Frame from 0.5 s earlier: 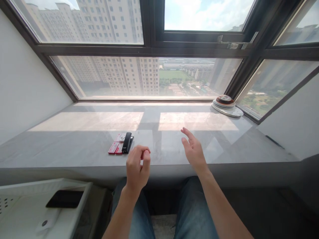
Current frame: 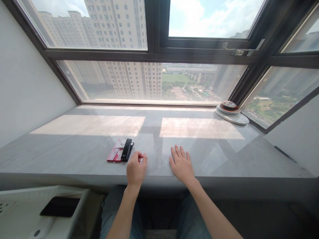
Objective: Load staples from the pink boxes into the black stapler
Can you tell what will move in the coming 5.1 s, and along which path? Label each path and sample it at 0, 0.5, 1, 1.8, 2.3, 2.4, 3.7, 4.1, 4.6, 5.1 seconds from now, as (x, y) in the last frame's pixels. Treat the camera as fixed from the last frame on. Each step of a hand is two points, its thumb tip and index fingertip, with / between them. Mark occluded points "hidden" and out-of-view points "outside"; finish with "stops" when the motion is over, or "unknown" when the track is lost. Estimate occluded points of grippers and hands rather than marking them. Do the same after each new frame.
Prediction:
black stapler: (127, 150) (136, 151) (157, 149) (168, 148) (168, 148) (168, 148) (168, 149) (165, 152) (166, 151) (170, 151)
pink staple box: (119, 155) (119, 155) (119, 155) (119, 155) (164, 160) stops
strip of staples: hidden hidden hidden hidden hidden hidden (167, 161) (158, 153) (158, 152) hidden
left hand: (144, 156)/(142, 157) (142, 156)/(137, 151) (158, 164)/(159, 154) (128, 166)/(123, 158) (158, 166)/(158, 155) (157, 165)/(157, 153) (154, 154)/(153, 150) (156, 158)/(155, 154) stops
right hand: (171, 159)/(172, 148) (171, 158)/(171, 149) (154, 151)/(154, 145) (186, 157)/(184, 156) (171, 156)/(173, 162) (175, 157)/(177, 159) (168, 164)/(167, 160) (162, 154)/(161, 152) (160, 153)/(160, 151) (177, 152)/(176, 155)

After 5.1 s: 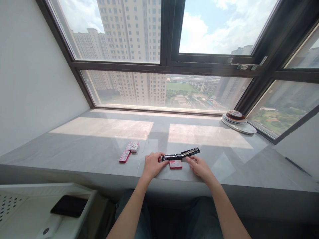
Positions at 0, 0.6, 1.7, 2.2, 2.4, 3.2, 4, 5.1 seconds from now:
black stapler: (180, 155) (170, 155) (181, 160) stops
pink staple box: (125, 156) (125, 156) (125, 156) (125, 156) (125, 156) (177, 164) stops
pink staple box: (129, 147) (129, 147) (129, 147) (129, 147) (129, 147) (129, 147) (131, 155) (177, 161)
left hand: (168, 161)/(166, 156) (168, 160)/(166, 157) (172, 172)/(174, 154) (146, 155)/(142, 149) (130, 157)/(124, 151) (181, 174)/(180, 158) (132, 160)/(129, 154) (158, 152)/(155, 145)
right hand: (188, 156)/(187, 159) (169, 156)/(172, 153) (184, 157)/(182, 156) (189, 155)/(186, 157) (189, 155)/(185, 157) (185, 157)/(184, 162) (185, 157)/(184, 162) (185, 162)/(186, 156)

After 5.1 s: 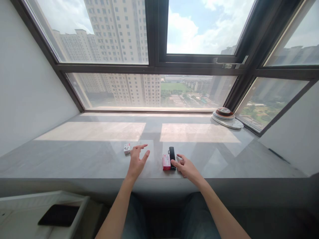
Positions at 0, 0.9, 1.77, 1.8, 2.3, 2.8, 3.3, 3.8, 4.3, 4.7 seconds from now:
black stapler: (172, 158) (168, 156) (211, 151) (213, 151) (217, 150) stops
pink staple box: (167, 169) (163, 167) (209, 161) (210, 160) (214, 160) stops
pink staple box: (167, 166) (163, 165) (209, 159) (210, 159) (214, 158) stops
pink staple box: (166, 160) (163, 158) (208, 153) (210, 153) (214, 153) stops
small white patterned box: (127, 148) (162, 150) (202, 145) (204, 145) (208, 144) stops
left hand: (147, 152)/(145, 146) (160, 149)/(162, 148) (204, 145)/(201, 145) (205, 145)/(202, 144) (209, 143)/(206, 143) (198, 139)/(198, 138) (162, 140)/(164, 139) (152, 149)/(151, 142) (154, 149)/(151, 141) unknown
right hand: (174, 160)/(176, 154) (166, 170)/(167, 161) (209, 162)/(208, 157) (210, 161)/(210, 157) (217, 161)/(214, 153) (198, 152)/(201, 155) (178, 156)/(179, 148) (176, 155)/(178, 146) stops

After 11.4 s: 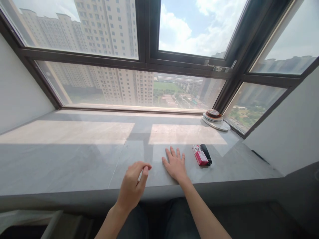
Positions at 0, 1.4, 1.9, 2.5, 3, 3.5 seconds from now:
black stapler: (206, 154) (149, 158) (168, 164) (169, 164) (168, 164) (158, 161)
pink staple box: (203, 163) (203, 163) (203, 163) (203, 163) (177, 168) (153, 173)
pink staple box: (202, 161) (138, 166) (126, 165) (113, 160) stops
pink staple box: (202, 157) (138, 159) (126, 159) (99, 172) (99, 176) (99, 176)
small white patterned box: (197, 148) (138, 150) (135, 152) stops
left hand: (148, 168)/(151, 163) (143, 161)/(139, 151) (130, 162)/(124, 156) (105, 171)/(98, 171) (140, 162)/(135, 152) (153, 182)/(153, 168)
right hand: (164, 159)/(168, 149) (150, 154)/(149, 158) (169, 160)/(168, 164) (168, 160)/(167, 162) (169, 161)/(171, 159) (158, 163)/(157, 156)

